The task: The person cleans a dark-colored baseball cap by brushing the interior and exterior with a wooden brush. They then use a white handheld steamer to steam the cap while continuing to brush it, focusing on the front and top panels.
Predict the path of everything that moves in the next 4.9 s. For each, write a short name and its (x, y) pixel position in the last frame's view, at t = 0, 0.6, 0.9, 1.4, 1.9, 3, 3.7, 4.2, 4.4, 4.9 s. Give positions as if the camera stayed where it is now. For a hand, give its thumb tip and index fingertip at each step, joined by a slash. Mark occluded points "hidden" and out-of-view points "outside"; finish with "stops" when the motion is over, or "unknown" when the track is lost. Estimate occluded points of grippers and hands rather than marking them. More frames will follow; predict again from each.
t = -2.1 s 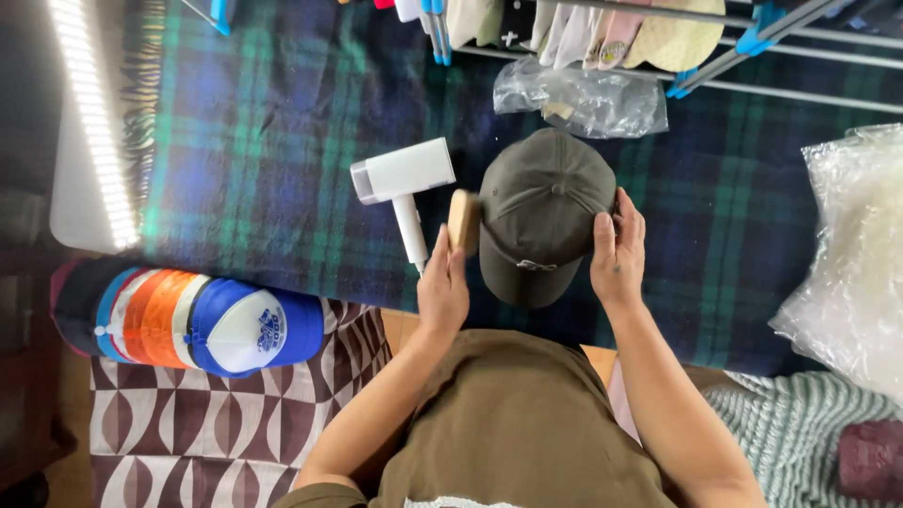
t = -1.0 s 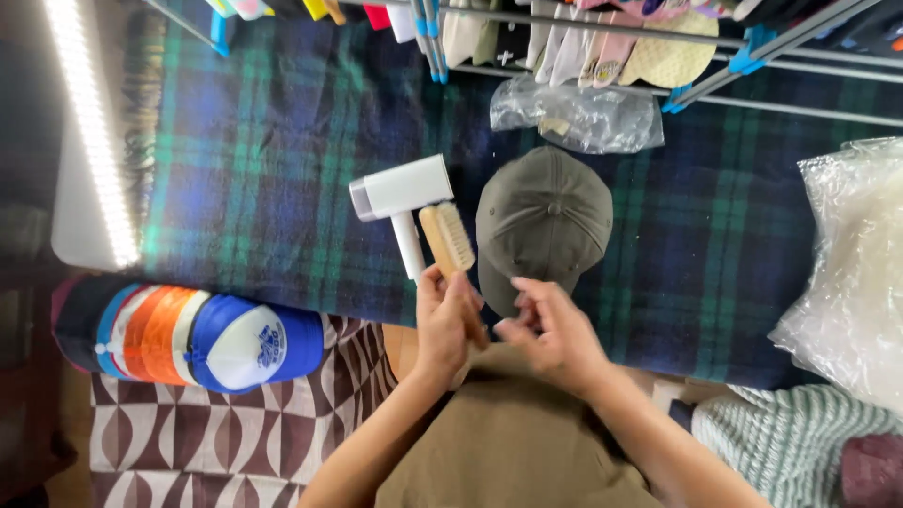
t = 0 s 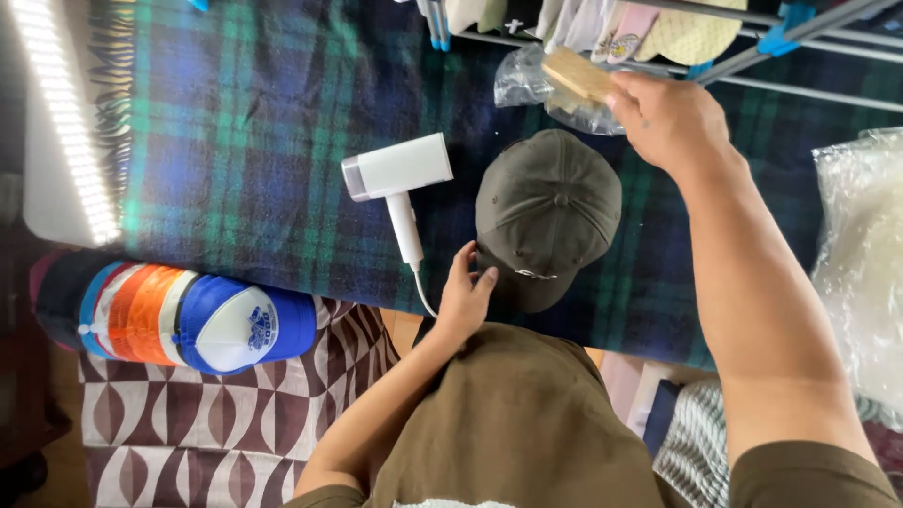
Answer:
wooden brush: (593, 83) (547, 79) (485, 228) (581, 127) (636, 212) (595, 140) (600, 310) (595, 319) (524, 319) (523, 323)
left hand: (493, 269)/(473, 243) (492, 265)/(476, 232) (489, 270)/(479, 255) (489, 267)/(473, 239) (492, 266)/(474, 236) (491, 269)/(470, 235) (475, 255)/(479, 245) (430, 257)/(482, 263) (435, 254)/(482, 261) (479, 259)/(487, 255)
right hand: (614, 97)/(617, 72) (568, 78)/(570, 65) (495, 227)/(527, 233) (616, 136)/(623, 170) (648, 226)/(631, 240) (623, 169)/(624, 164) (603, 341)/(612, 336) (599, 344)/(613, 341) (537, 343)/(547, 334) (538, 345)/(546, 335)

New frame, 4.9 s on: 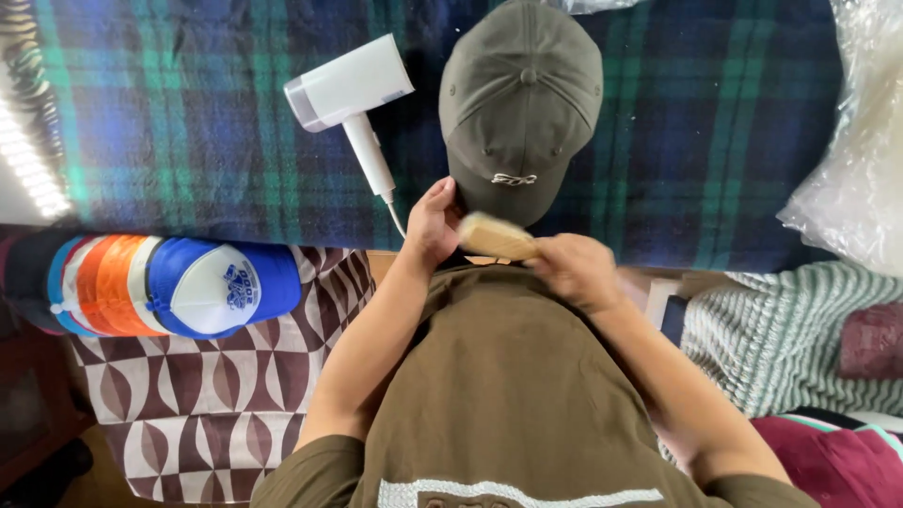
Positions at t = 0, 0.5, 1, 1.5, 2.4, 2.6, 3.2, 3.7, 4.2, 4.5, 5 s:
wooden brush: (508, 241) (493, 247) (514, 211) (579, 196) (669, 149) (537, 182) (597, 170) (543, 118) (646, 104) (501, 184) (451, 155)
left hand: (454, 179)/(462, 175) (430, 178)/(459, 185) (456, 177)/(462, 176) (452, 183)/(458, 182) (453, 180)/(459, 180) (453, 179)/(459, 180) (453, 180)/(460, 181) (455, 182)/(462, 182) (453, 175)/(460, 178) (518, 222)/(518, 200) (437, 177)/(458, 190)
right hand: (525, 262)/(534, 251) (515, 265)/(524, 253) (549, 227)/(551, 218) (603, 205)/(617, 203) (675, 178)/(681, 177) (550, 206)/(562, 205) (613, 198)/(618, 201) (573, 149)/(587, 149) (652, 133)/(629, 154) (516, 223)/(524, 214) (586, 173)/(582, 181)

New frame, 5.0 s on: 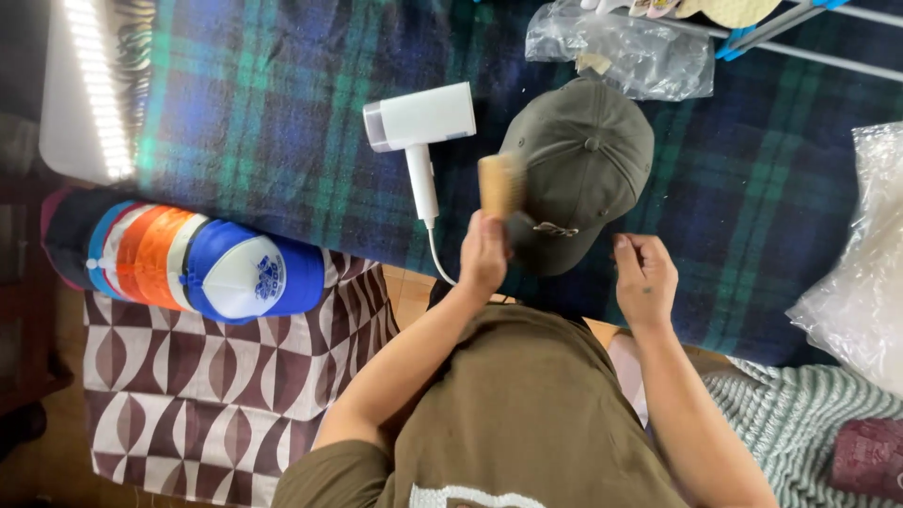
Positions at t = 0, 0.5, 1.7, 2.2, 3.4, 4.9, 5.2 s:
wooden brush: (497, 198) (597, 230) (668, 202) (668, 202) (668, 202) (620, 131) (663, 67)
white handheld steamer: (418, 127) (418, 127) (433, 71) (613, 39) outside (518, 23) (504, 0)
left hand: (488, 215)/(501, 231) (587, 258)/(594, 253) (443, 132)/(406, 122) (550, 77)/(554, 37) outside (484, 52)/(480, 34) (481, 51)/(460, 5)
right hand: (623, 239)/(618, 245) (584, 281)/(597, 235) (605, 163)/(662, 108) (642, 150)/(647, 118) (665, 118)/(637, 110) (662, 159)/(652, 141) (682, 84)/(685, 69)

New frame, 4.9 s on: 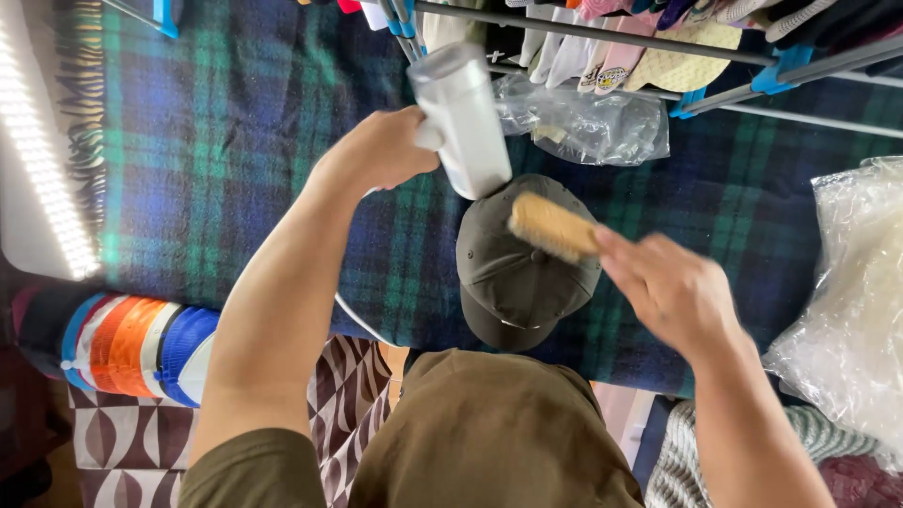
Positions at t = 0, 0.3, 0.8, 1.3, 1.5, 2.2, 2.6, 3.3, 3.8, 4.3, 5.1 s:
wooden brush: (569, 233) (612, 150) (659, 233) (660, 248) (647, 236) (520, 168) (610, 150) (631, 222) (529, 214) (556, 109) (627, 205)
white handheld steamer: (460, 123) (435, 133) (624, 177) (623, 190) (571, 107) (389, 172) (479, 174) (402, 172) (394, 179) (410, 174) (517, 131)
left hand: (425, 166)/(422, 138) (412, 200)/(388, 150) (527, 198)/(540, 163) (520, 199)/(535, 172) (496, 135)/(518, 101) (370, 218)/(371, 190) (430, 234)/(426, 193) (380, 221)/(383, 187) (375, 219)/(379, 205) (380, 247)/(380, 187) (462, 180)/(469, 139)
right hand: (611, 262)/(601, 242) (631, 169)/(634, 152) (664, 245)/(670, 227) (663, 258)/(665, 245) (668, 265)/(668, 246) (554, 175)/(550, 152) (636, 177)/(639, 157) (645, 252)/(647, 234) (573, 232)/(562, 204) (589, 132)/(586, 115) (648, 234)/(650, 220)

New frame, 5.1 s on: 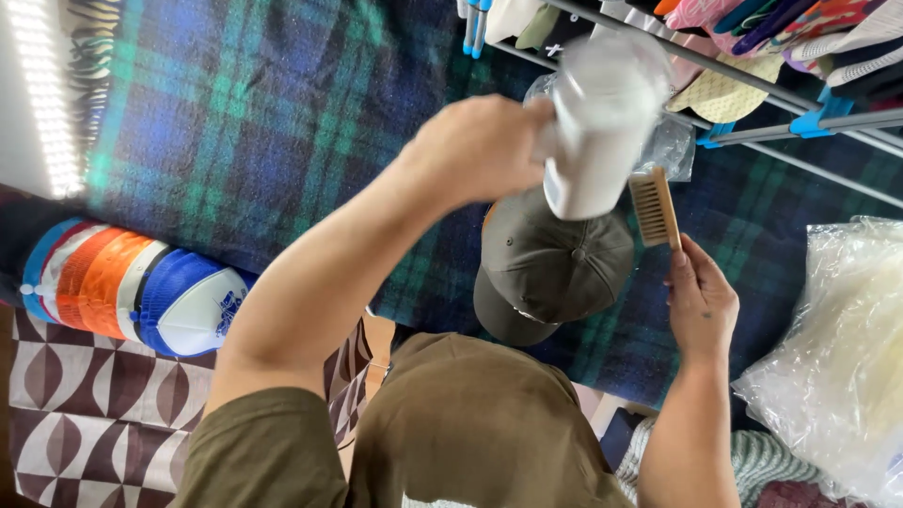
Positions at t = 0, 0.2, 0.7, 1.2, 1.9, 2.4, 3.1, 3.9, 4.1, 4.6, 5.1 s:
wooden brush: (662, 222) (662, 228) (662, 229) (579, 117) (646, 206) (658, 205) (659, 206) (649, 208) stops
white handheld steamer: (598, 127) (516, 117) (451, 162) (384, 215) (427, 241) (427, 241) (411, 206) (538, 231) (527, 194) (434, 214) (415, 206)
left hand: (534, 165)/(543, 127) (473, 159)/(470, 134) (430, 202)/(425, 186) (382, 275)/(366, 267) (428, 288)/(402, 281) (427, 282)/(413, 267) (410, 255)/(389, 250) (472, 261)/(472, 218) (484, 238)/(470, 205) (433, 256)/(419, 242) (407, 244)/(395, 222)
right hand: (681, 252)/(680, 240) (678, 257)/(679, 244) (666, 263)/(667, 252) (604, 142)/(612, 113) (652, 245)/(657, 226) (659, 246)/(660, 227) (660, 250)/(661, 230) (648, 252)/(656, 228) (655, 252)/(660, 229) stops

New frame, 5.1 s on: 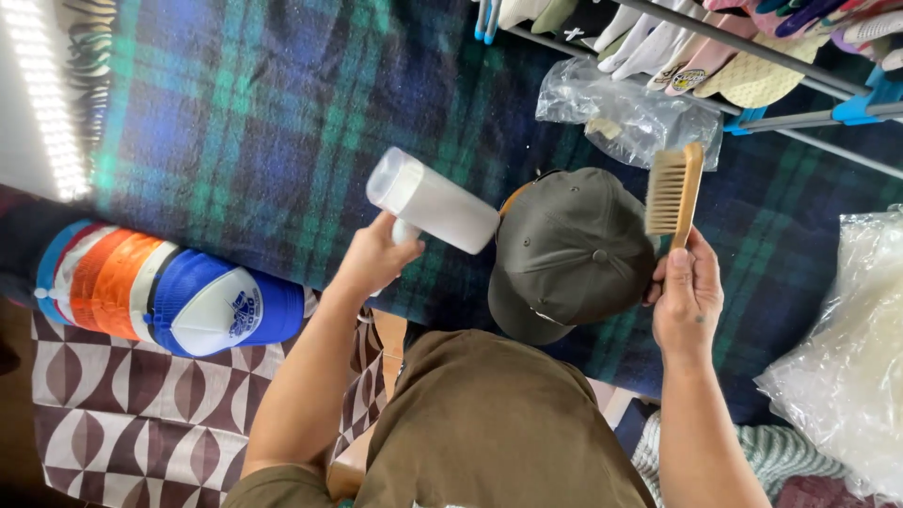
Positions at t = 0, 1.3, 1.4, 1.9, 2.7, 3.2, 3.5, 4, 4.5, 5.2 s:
wooden brush: (679, 207) (644, 209) (590, 254) (629, 102) (685, 221) (681, 222) (685, 219) stops
white handheld steamer: (429, 205) (444, 183) (429, 179) (458, 178) (625, 200) (545, 116) (489, 148) (482, 181) (644, 178) (456, 227)
left hand: (421, 245)/(408, 221) (427, 223)/(424, 197) (418, 223)/(409, 189) (427, 242)/(410, 231) (535, 233)/(526, 211) (498, 149)/(498, 134) (458, 195)/(455, 177) (463, 244)/(441, 214) (545, 224)/(550, 194) (447, 270)/(418, 270)
right hand: (684, 253)/(686, 229) (682, 258)/(684, 224) (644, 277)/(626, 243) (660, 118)/(665, 96) (684, 265)/(679, 239) (684, 258)/(679, 238) (689, 259)/(685, 243) stops

